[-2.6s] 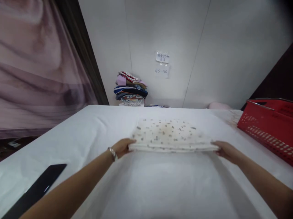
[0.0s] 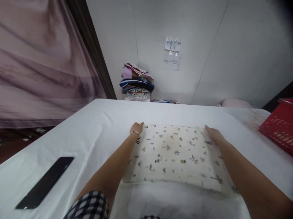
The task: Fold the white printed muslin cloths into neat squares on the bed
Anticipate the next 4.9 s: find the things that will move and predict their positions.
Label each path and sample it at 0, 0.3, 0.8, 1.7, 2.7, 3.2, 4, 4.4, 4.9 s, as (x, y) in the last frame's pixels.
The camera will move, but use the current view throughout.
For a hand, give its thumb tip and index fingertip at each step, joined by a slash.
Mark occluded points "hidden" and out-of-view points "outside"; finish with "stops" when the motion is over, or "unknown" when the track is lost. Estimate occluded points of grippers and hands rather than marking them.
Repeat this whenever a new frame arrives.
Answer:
left hand: (142, 122)/(139, 126) (143, 122)/(140, 123) (144, 122)/(141, 123) (155, 134)/(151, 128) (137, 179)/(138, 171) (139, 179)/(143, 176) (139, 176)/(142, 172) stops
right hand: (205, 126)/(206, 131) (207, 128)/(209, 132) (206, 128)/(209, 133) (194, 138)/(195, 132) (171, 183)/(166, 174) (171, 182)/(166, 179) (170, 185)/(165, 175) (168, 186)/(166, 176) (171, 180)/(167, 173)

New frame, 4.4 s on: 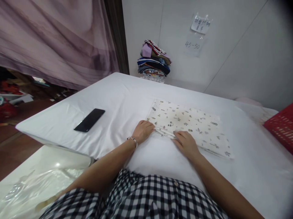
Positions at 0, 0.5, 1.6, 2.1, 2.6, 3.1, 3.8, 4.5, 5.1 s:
white printed muslin cloth: (186, 123) (187, 122) (184, 121) (183, 120) (182, 120) (181, 120) (177, 120) stops
right hand: (175, 139)/(173, 134) (178, 137)/(174, 133) (176, 136)/(173, 133) (177, 137)/(174, 133) (207, 146)/(203, 140) (215, 152)/(211, 143) (227, 147)/(229, 151) (226, 147)/(230, 154) (226, 144)/(228, 148)

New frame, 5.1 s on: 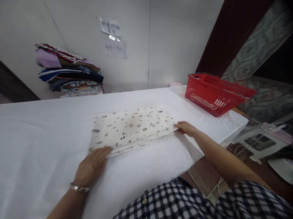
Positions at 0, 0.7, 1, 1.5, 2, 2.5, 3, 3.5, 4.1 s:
right hand: (173, 125)/(176, 127) (172, 129)/(176, 130) (172, 128)/(175, 126) (172, 129)/(173, 126) (173, 132)/(174, 129) (174, 129)/(174, 124) (172, 125)/(172, 121) (172, 131)/(173, 128) (175, 123)/(172, 124)

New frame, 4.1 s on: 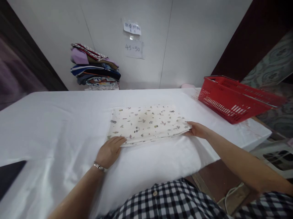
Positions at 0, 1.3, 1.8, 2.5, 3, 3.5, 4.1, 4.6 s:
white printed muslin cloth: (146, 123) (149, 117) (152, 89) (142, 83) (146, 123) (147, 129) stops
left hand: (118, 146)/(126, 139) (109, 122)/(116, 116) (100, 81)/(106, 79) (100, 93)/(108, 91) (108, 148)/(117, 143) (116, 166)/(118, 152) (127, 126)/(121, 122) (127, 116)/(121, 112)
right hand: (186, 123)/(183, 125) (181, 115)/(181, 110) (186, 79)/(184, 77) (177, 85)/(177, 84) (182, 125)/(181, 124) (183, 130)/(182, 128) (158, 123)/(157, 118) (148, 117)/(148, 111)

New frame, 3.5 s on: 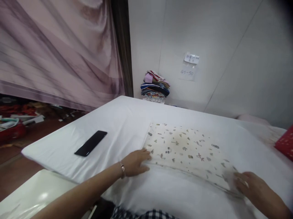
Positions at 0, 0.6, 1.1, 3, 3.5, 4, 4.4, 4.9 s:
left hand: (148, 167)/(152, 156) (165, 138)/(160, 131) (166, 128)/(162, 122) unknown
right hand: (233, 178)/(233, 173) (195, 149)/(196, 142) (185, 137)/(187, 131) (216, 134)/(216, 136) (217, 132)/(217, 134) (207, 140)/(210, 135) (207, 147)/(211, 141) (212, 154)/(217, 148)

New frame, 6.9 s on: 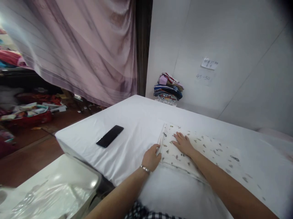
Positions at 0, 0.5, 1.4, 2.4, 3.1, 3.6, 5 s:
white printed muslin cloth: (198, 152) (195, 158) (192, 158) (198, 152) (187, 149) stops
left hand: (159, 154)/(160, 147) (164, 156)/(167, 154) (162, 153)/(162, 153) (156, 152)/(156, 148) (156, 146)/(153, 143) stops
right hand: (172, 141)/(174, 134) (166, 127)/(169, 128) (166, 127)/(167, 122) (167, 137)/(168, 131) (229, 167)/(227, 161) (262, 197)/(261, 202) (266, 198)/(273, 204)

